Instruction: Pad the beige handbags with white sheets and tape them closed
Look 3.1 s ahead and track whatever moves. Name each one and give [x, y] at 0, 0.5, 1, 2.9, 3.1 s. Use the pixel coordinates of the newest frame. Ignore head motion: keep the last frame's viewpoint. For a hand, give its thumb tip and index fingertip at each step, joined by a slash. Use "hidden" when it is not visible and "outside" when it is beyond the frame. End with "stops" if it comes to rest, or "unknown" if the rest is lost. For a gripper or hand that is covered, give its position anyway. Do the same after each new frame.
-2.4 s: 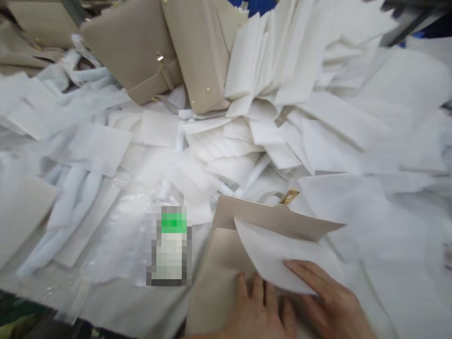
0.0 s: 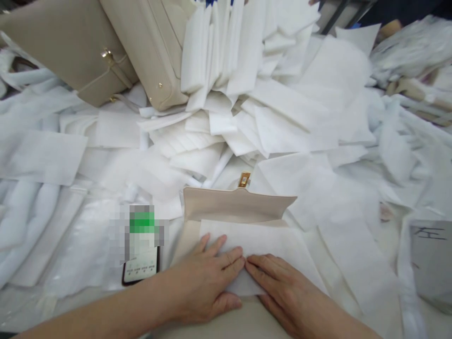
white padding sheet: [251, 254] [258, 259] [255, 257] [243, 247] [246, 250]
left hand: [243, 302]/[248, 256] [244, 309]/[250, 264] [235, 294]/[249, 267] [229, 280]/[240, 255] [231, 282]/[241, 257]
right hand: [265, 287]/[241, 264] [263, 291]/[243, 276] [262, 294]/[244, 277] unknown

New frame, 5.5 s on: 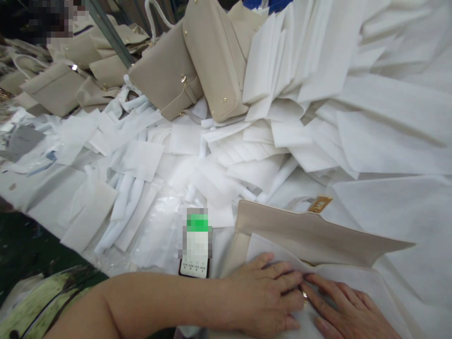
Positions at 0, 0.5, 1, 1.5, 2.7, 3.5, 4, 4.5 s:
white padding sheet: [311, 287] [310, 286] [306, 285] [312, 295] [320, 309] [295, 280] stops
long white foam roll: [124, 196] [124, 196] [124, 196] [124, 196] [124, 196] [124, 196] [116, 188] [106, 160]
left hand: [301, 325]/[305, 296] [300, 324]/[310, 314] [297, 322]/[306, 311] [300, 327]/[307, 311] outside/[332, 326] [120, 199]/[116, 192] [122, 188]/[113, 184] [103, 177]/[109, 187]
right hand: [314, 314]/[297, 287] [315, 313]/[298, 286] [304, 292]/[295, 287] [308, 292]/[298, 285] [338, 316]/[313, 281] unknown

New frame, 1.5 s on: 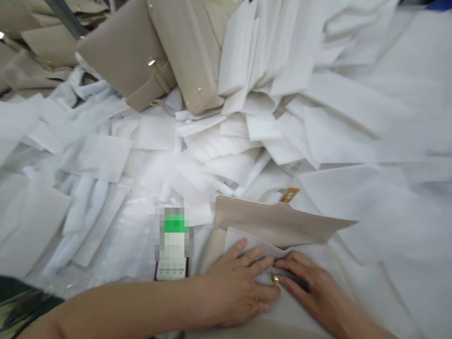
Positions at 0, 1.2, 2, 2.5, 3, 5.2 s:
white padding sheet: [282, 278] [289, 289] [268, 267] stops
long white foam roll: [78, 202] [78, 202] [78, 202] [69, 193] [44, 158] outside
black cord: hidden hidden hidden hidden [61, 140] [66, 122]
left hand: [272, 309]/[279, 292] [279, 325]/[298, 301] [73, 206]/[67, 198] [77, 192]/[63, 188] [40, 181]/[52, 192] outside
right hand: [279, 274]/[271, 269] [304, 292]/[284, 264] unknown

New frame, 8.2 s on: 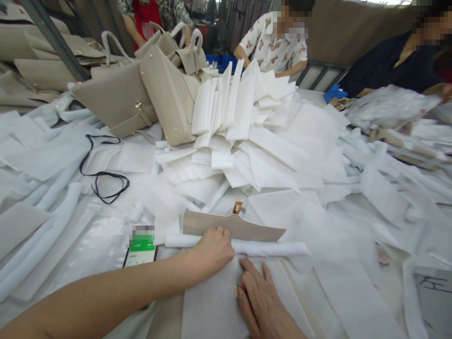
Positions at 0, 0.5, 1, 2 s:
left hand: [225, 247]/[224, 250] [225, 247]/[237, 243] [234, 251]/[230, 249] [234, 264]/[235, 258]
right hand: [242, 291]/[236, 291] [242, 294]/[236, 294] [243, 297]/[234, 290] [255, 254]/[244, 247]

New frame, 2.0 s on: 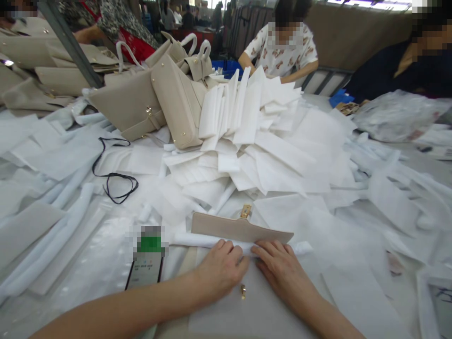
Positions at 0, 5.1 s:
long white foam roll: [240, 247] [132, 177]
left hand: [241, 267]/[242, 261] [229, 244]/[232, 244]
right hand: [262, 258]/[250, 251] [236, 286]/[233, 293]

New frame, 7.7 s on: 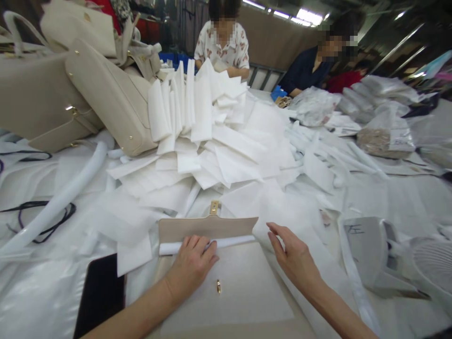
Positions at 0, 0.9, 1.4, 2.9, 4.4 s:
beige handbag with gold clasp: [219, 287] [219, 287] [219, 287] [216, 277] [218, 306]
left hand: [214, 255]/[216, 243] [212, 252]/[215, 241] [212, 252]/[214, 242] [212, 252]/[213, 240] outside/[207, 326]
right hand: [271, 235]/[266, 225] [249, 226]/[246, 234] [245, 224]/[247, 235] [210, 197]/[210, 199] [223, 287]/[205, 280]

